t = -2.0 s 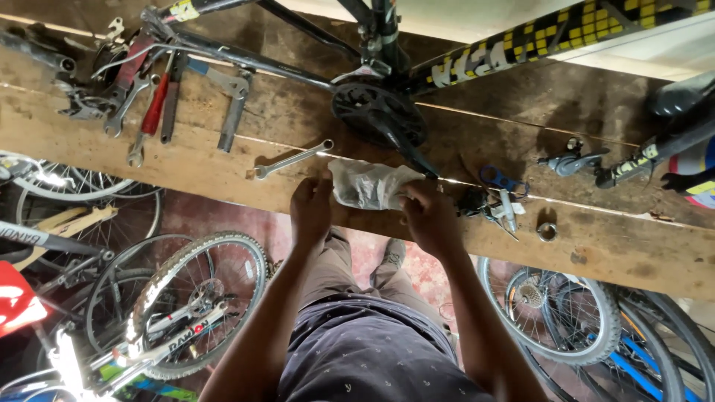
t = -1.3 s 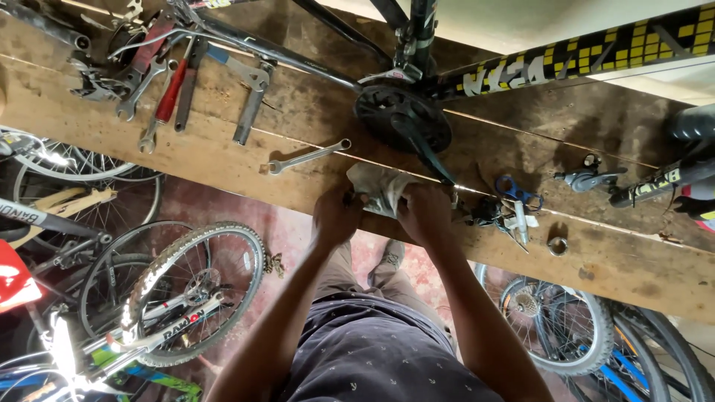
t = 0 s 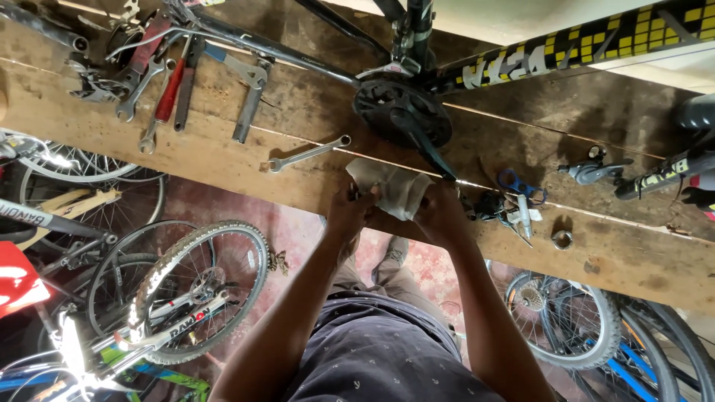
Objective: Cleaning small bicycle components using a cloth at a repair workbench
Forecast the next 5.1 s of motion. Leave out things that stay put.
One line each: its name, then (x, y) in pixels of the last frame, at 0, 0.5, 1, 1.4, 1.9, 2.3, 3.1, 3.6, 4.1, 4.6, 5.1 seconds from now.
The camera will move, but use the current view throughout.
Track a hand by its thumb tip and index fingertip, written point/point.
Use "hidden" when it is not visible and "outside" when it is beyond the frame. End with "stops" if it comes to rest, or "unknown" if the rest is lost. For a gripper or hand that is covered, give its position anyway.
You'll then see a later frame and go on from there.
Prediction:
white translucent cloth pouch: (391, 188) (380, 190) (391, 189) (390, 191) (387, 190) (391, 192) (374, 181) (388, 193) (390, 193) (393, 196) (389, 188)
left hand: (383, 181)/(362, 190) (364, 197)/(333, 185) (391, 184)/(381, 189) (387, 192)/(375, 203) (385, 188)/(373, 201) (383, 179)/(370, 193) (402, 212)/(401, 211) (368, 187)/(349, 194) (350, 180)/(355, 181) (366, 191)/(369, 190) (363, 169)/(353, 183)
right hand: (417, 203)/(417, 212) (416, 198)/(418, 202) (417, 204)/(414, 204) (418, 207)/(416, 207) (413, 202)/(413, 201) (407, 195)/(408, 195) (398, 214)/(400, 203) (426, 209)/(426, 209) (419, 209)/(433, 197) (417, 218)/(424, 215) (425, 215)/(430, 219)

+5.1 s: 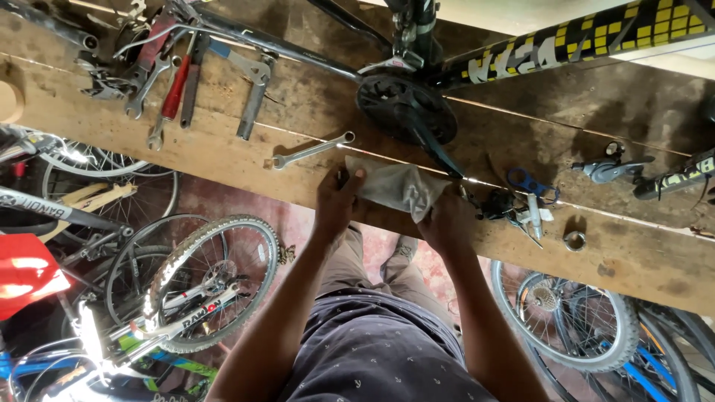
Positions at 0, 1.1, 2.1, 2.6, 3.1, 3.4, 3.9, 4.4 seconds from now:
white translucent cloth pouch: (393, 186) (390, 194) (386, 187) (376, 181) (381, 182) (381, 179) stops
left hand: (365, 167)/(356, 181) (369, 190)/(366, 185) (386, 188)/(376, 192) (384, 195)/(372, 199) (393, 205)/(371, 183) (384, 201)/(372, 186) (387, 200)/(375, 184) (386, 194)/(379, 184)
right hand: (431, 213)/(436, 218) (438, 197)/(442, 200) (416, 194)/(422, 195) (401, 230)/(384, 195) (412, 235)/(390, 224) (411, 224)/(401, 205) (417, 217)/(404, 196) (408, 229)/(399, 210)

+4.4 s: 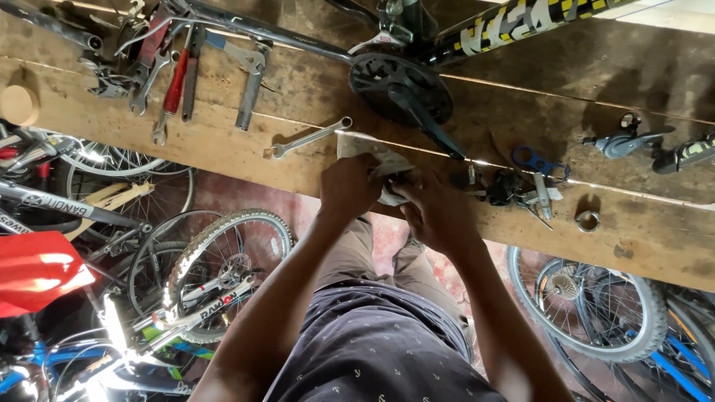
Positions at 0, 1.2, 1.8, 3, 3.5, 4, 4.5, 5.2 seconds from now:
left hand: (382, 176)/(376, 167) (387, 176)/(376, 179) (388, 205)/(381, 172) (382, 182)/(378, 169) (387, 172)/(380, 166) (379, 165)/(371, 167) (388, 184)/(376, 187) (364, 179)/(354, 186)
right hand: (404, 211)/(395, 192) (401, 196)/(393, 185) (403, 190)/(405, 189) (411, 196)/(412, 193) (410, 201)/(395, 187) (419, 207)/(410, 182) (413, 185)/(438, 189) (406, 176)/(412, 187)

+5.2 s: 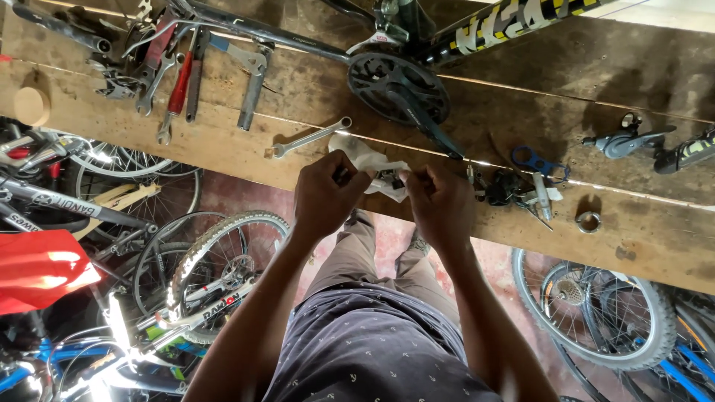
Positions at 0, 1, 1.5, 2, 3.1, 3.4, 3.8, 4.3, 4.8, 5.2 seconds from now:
white translucent cloth pouch: (371, 165) (390, 192) (379, 195) (408, 199) (380, 156) (390, 164) (397, 163) (391, 169) (389, 165) (385, 163)
silver T-shaped metal tool: (541, 195) (541, 195) (541, 195) (541, 195) (541, 195) (541, 195) (532, 191) (568, 189) (600, 197) (618, 192)
left hand: (363, 177)/(352, 184) (371, 201)/(359, 210) (358, 198)/(343, 213) (369, 198)/(356, 208) (392, 171)/(379, 177) (427, 186)/(409, 193) (433, 187)/(413, 190) (416, 193)/(399, 200) (407, 186)/(390, 198) (405, 186)/(388, 197)
right hand: (405, 175)/(411, 185) (420, 194)/(424, 203) (412, 197)/(414, 204) (434, 192)/(437, 201) (413, 159)/(413, 165) (525, 200)/(539, 192) (522, 204)/(539, 188) (554, 198)/(573, 188) (585, 197)/(611, 191) (597, 207)/(620, 189)

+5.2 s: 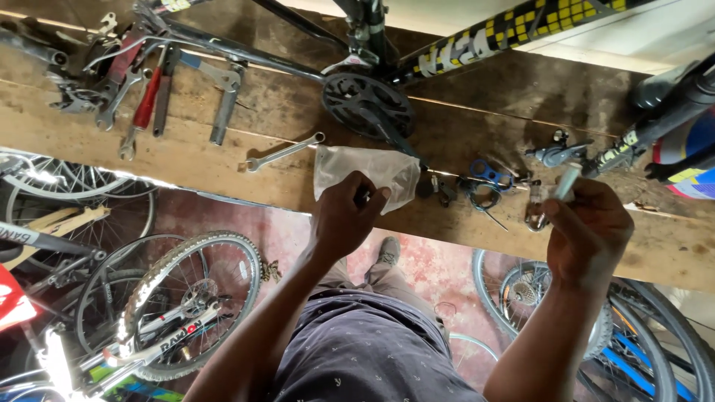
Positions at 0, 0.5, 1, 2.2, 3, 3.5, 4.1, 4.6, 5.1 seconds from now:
white translucent cloth pouch: (366, 171) (359, 169) (343, 169) (347, 168) (355, 168) (357, 173) (369, 177) stops
silver T-shaped metal tool: (562, 190) (458, 185) (396, 182) hidden hidden hidden hidden hidden hidden
small black bicycle component: hidden hidden hidden hidden hidden hidden (456, 193) (486, 199) (417, 219)
left hand: (385, 191)/(369, 202) (385, 188)/(373, 199) (373, 188)/(373, 200) (372, 181)/(378, 195) (365, 182)/(367, 191) (383, 185)/(382, 198) (385, 190)/(382, 202) (389, 197)/(382, 206) (419, 182)/(431, 198)
right hand: (548, 203)/(564, 187) (451, 204)/(454, 173) (395, 195)/(403, 175) (400, 180)/(408, 175) (384, 202)/(375, 203) (398, 193)/(402, 190) (438, 205)/(463, 194) (474, 212)/(474, 202) (439, 215)/(443, 186)

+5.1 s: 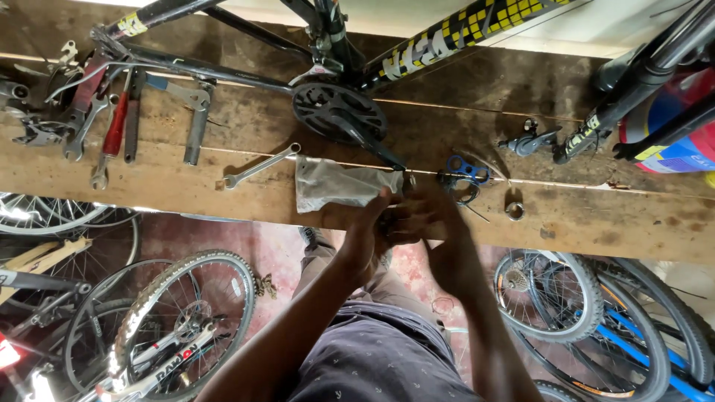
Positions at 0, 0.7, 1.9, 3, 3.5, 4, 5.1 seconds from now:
white translucent cloth pouch: (346, 184) (346, 184) (346, 184) (338, 176) (332, 177) (333, 177) (340, 181)
small black bicycle component: (390, 221) (361, 209) hidden hidden hidden hidden hidden
blue flat ring spanner: (468, 170) (468, 170) (468, 170) (468, 170) (468, 170) (468, 170) (444, 174)
left hand: (389, 184)/(404, 199) (389, 209)/(384, 203) (392, 199)/(378, 201) (364, 191)/(358, 197) (363, 188)/(358, 202) (362, 189)/(363, 204) (353, 190)/(354, 204)
right hand: (411, 215)/(413, 186) (462, 194)/(474, 186) (434, 186)/(449, 176) (423, 178)/(428, 177) (377, 200)/(371, 178) (373, 191)/(368, 184) (454, 189)/(455, 186)

